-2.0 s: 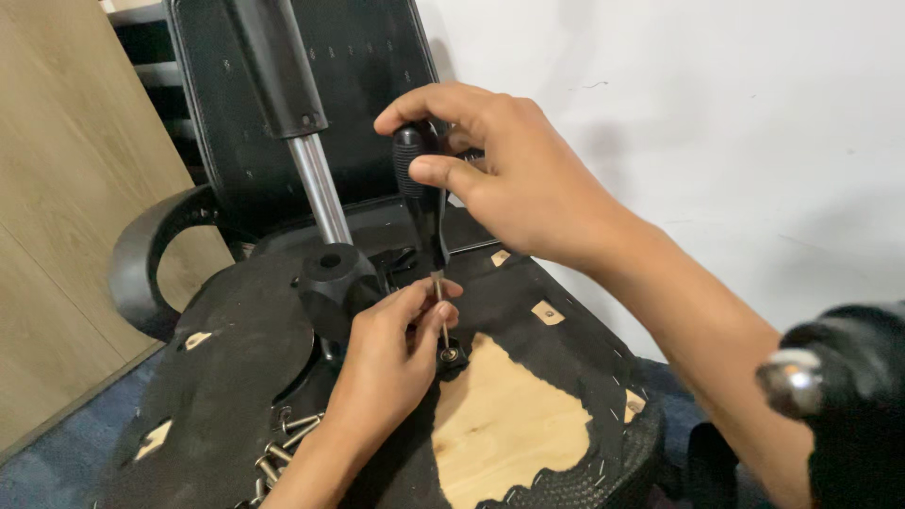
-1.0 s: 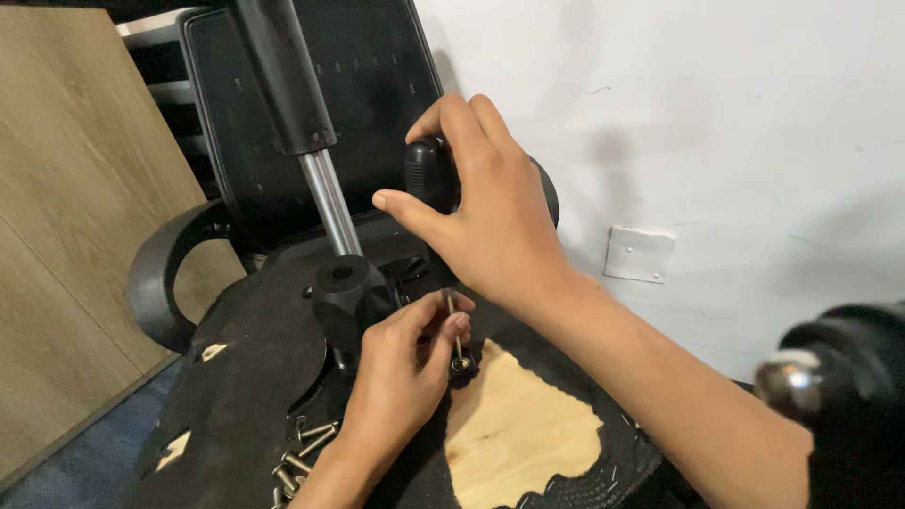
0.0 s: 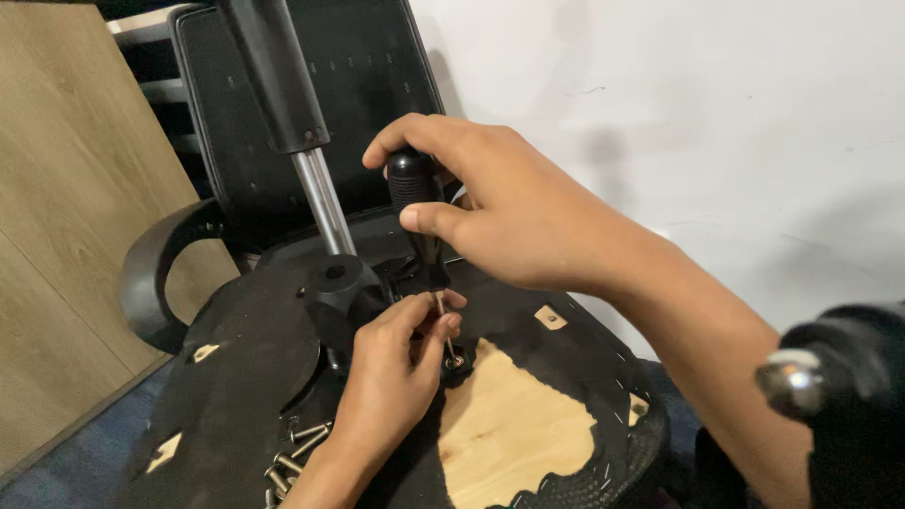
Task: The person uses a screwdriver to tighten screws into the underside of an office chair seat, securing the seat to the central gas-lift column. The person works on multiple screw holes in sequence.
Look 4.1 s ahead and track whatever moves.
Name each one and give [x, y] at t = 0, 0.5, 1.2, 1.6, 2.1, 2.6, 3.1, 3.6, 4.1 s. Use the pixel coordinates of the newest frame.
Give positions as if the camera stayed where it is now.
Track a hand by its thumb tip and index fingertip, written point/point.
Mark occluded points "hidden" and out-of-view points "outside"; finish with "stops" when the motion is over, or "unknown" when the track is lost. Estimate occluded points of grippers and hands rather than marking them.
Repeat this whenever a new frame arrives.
left hand: [449, 317]/[453, 304] [446, 319]/[453, 303] [448, 318]/[455, 308] [448, 324]/[452, 313] [451, 320]/[453, 306] [451, 321]/[454, 300] [440, 309]/[452, 281] [443, 311]/[454, 287] [448, 313]/[450, 301]
right hand: [403, 218]/[383, 166] [388, 222]/[367, 160] [408, 197]/[395, 132] [395, 208]/[421, 145] [366, 217]/[400, 145] [403, 205]/[386, 142] [404, 204]/[396, 135] [409, 207]/[405, 138] [394, 198]/[398, 142]

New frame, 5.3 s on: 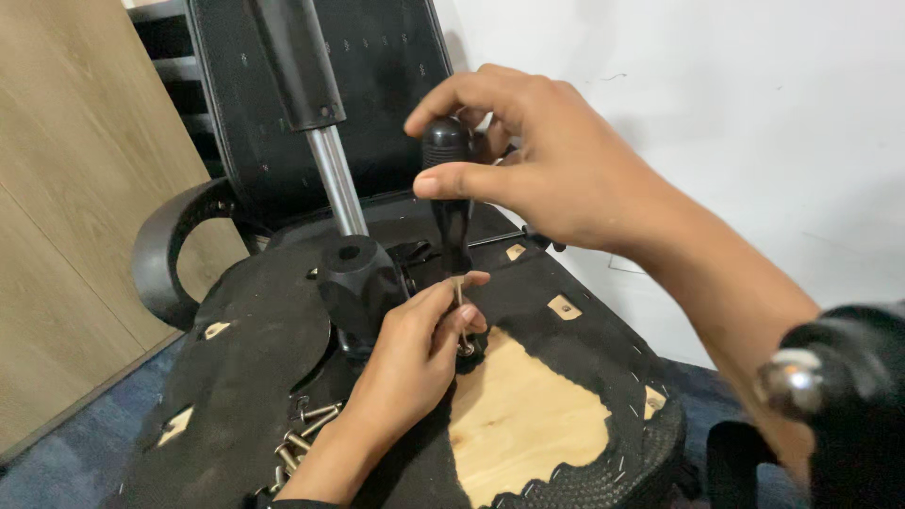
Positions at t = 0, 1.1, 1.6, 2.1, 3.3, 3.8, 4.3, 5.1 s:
black-handled screwdriver: [452, 228] [439, 259] [446, 248] [448, 229] [460, 229] [458, 233] [449, 229] [449, 244]
right hand: [425, 191]/[430, 131] [379, 208]/[379, 123] [398, 203]/[430, 131] [419, 184]/[427, 123] [443, 173]/[428, 114] [413, 181]/[459, 128] [443, 177]/[422, 123] [404, 208]/[432, 147]

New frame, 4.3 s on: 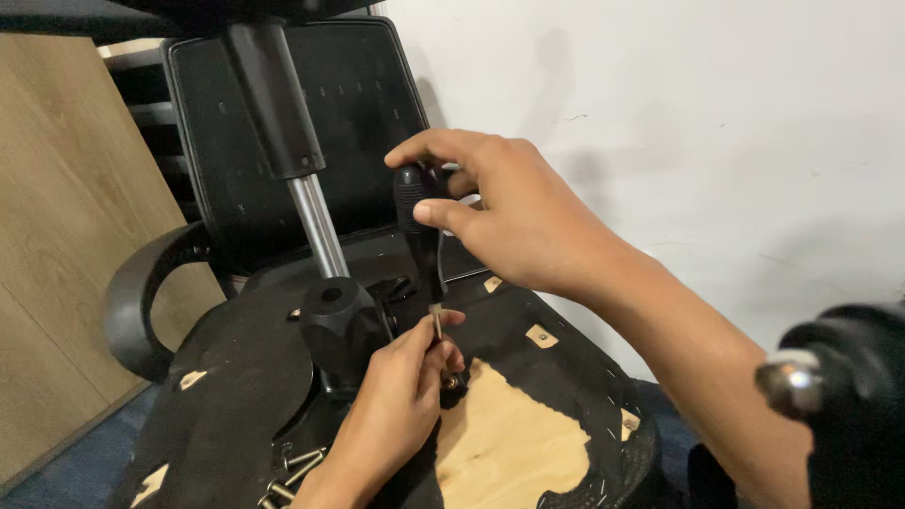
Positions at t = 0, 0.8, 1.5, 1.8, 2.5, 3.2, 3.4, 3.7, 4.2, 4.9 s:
black-handled screwdriver: [427, 262] [427, 276] [437, 278] [424, 270] [437, 276] stops
left hand: [448, 340]/[462, 319] [456, 343]/[457, 322] [454, 342]/[461, 325] [448, 341]/[457, 327] [450, 355]/[467, 326] [458, 347]/[468, 328] [459, 345]/[468, 326] [465, 348]/[465, 330] [458, 349]/[466, 329] [458, 346]/[467, 335]
right hand: [419, 214]/[398, 163] [382, 245]/[407, 185] [390, 228]/[436, 177] [403, 228]/[375, 159] [424, 244]/[390, 165] [407, 249]/[421, 165] [434, 226]/[406, 165] [409, 238]/[417, 181] [423, 242]/[399, 175] [417, 230]/[402, 186]

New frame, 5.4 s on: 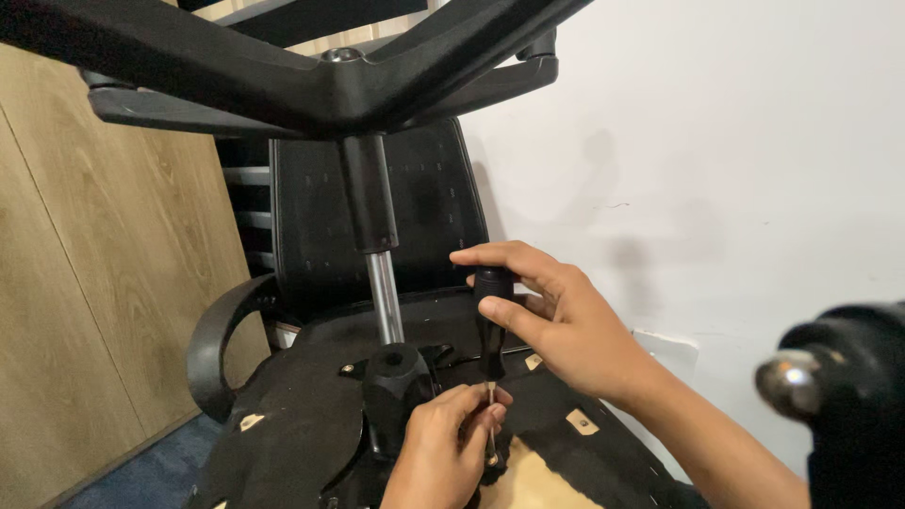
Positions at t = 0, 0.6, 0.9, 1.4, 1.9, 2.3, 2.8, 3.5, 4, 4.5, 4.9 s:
right hand: [482, 306]/[458, 262] [517, 315]/[500, 251] [501, 305]/[469, 248] [488, 311]/[482, 250] [453, 310]/[486, 267] [478, 314]/[460, 252] [455, 318]/[475, 261] [448, 314]/[469, 265] [461, 317]/[462, 284] [465, 314]/[446, 272] [454, 308]/[463, 265]

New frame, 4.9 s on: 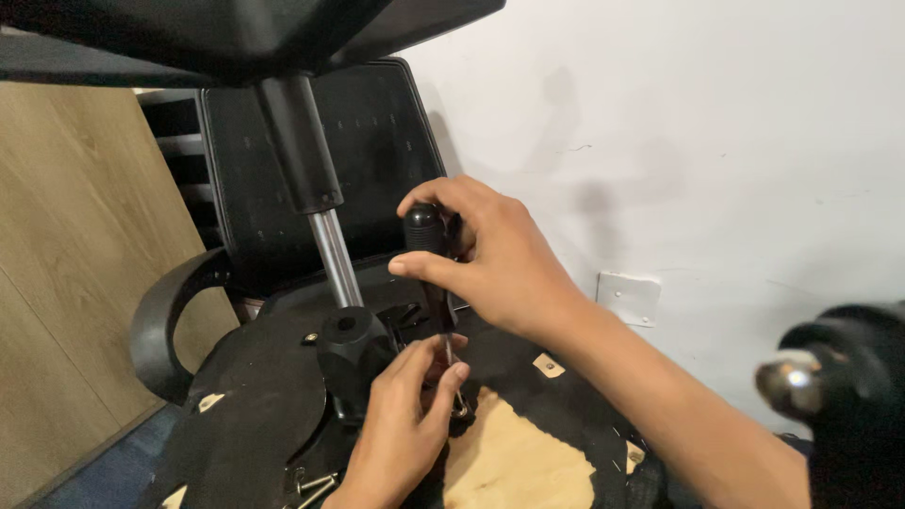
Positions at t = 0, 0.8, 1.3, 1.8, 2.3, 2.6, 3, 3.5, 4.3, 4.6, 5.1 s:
black-handled screwdriver: [438, 301] [458, 295] [443, 303] [442, 296] [441, 296] [448, 295] [438, 291] [437, 290] [445, 288] [432, 287] [444, 302]
right hand: [402, 264]/[410, 218] [420, 244]/[448, 196] [401, 267]/[427, 217] [401, 262]/[414, 214] [420, 266]/[405, 216] [407, 258]/[425, 202] [417, 254]/[410, 204] [427, 258]/[404, 206] [413, 258]/[431, 196] [424, 251]/[404, 199] [403, 242]/[425, 193]

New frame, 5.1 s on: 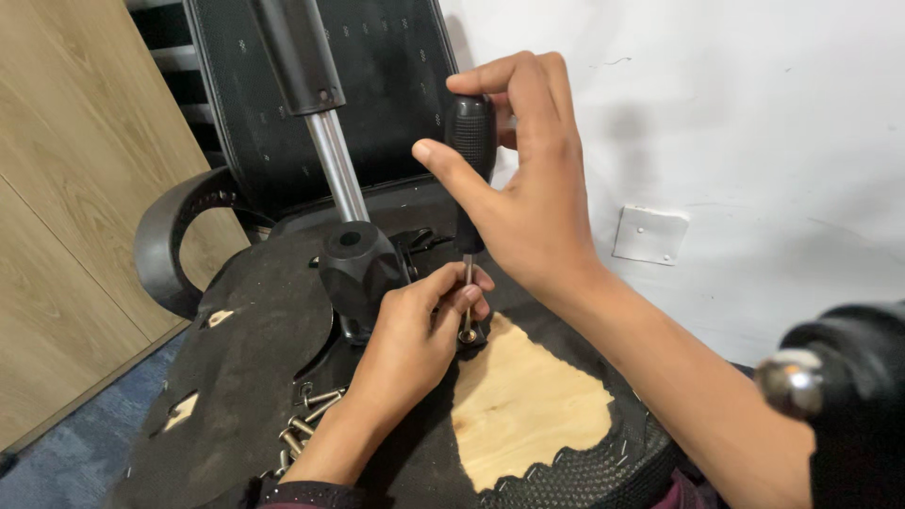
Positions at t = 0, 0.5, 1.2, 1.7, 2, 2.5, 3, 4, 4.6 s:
black-handled screwdriver: [467, 222] [466, 218] [449, 229] [450, 217] [467, 230] [448, 221] [454, 215] [450, 230] [451, 224]
left hand: [477, 286]/[485, 285] [487, 288]/[487, 275] [474, 283]/[476, 277] [475, 278]/[484, 268] [477, 286]/[486, 271] [474, 285]/[478, 260] [479, 287]/[469, 290] [472, 281]/[466, 284] [474, 277]/[471, 271]
right hand: [423, 142]/[451, 80] [417, 150]/[442, 102] [398, 182]/[417, 107] [434, 169]/[409, 104] [402, 184]/[446, 114] [414, 172]/[418, 112] [434, 164]/[409, 93] [394, 179]/[409, 111] [402, 178]/[427, 110]

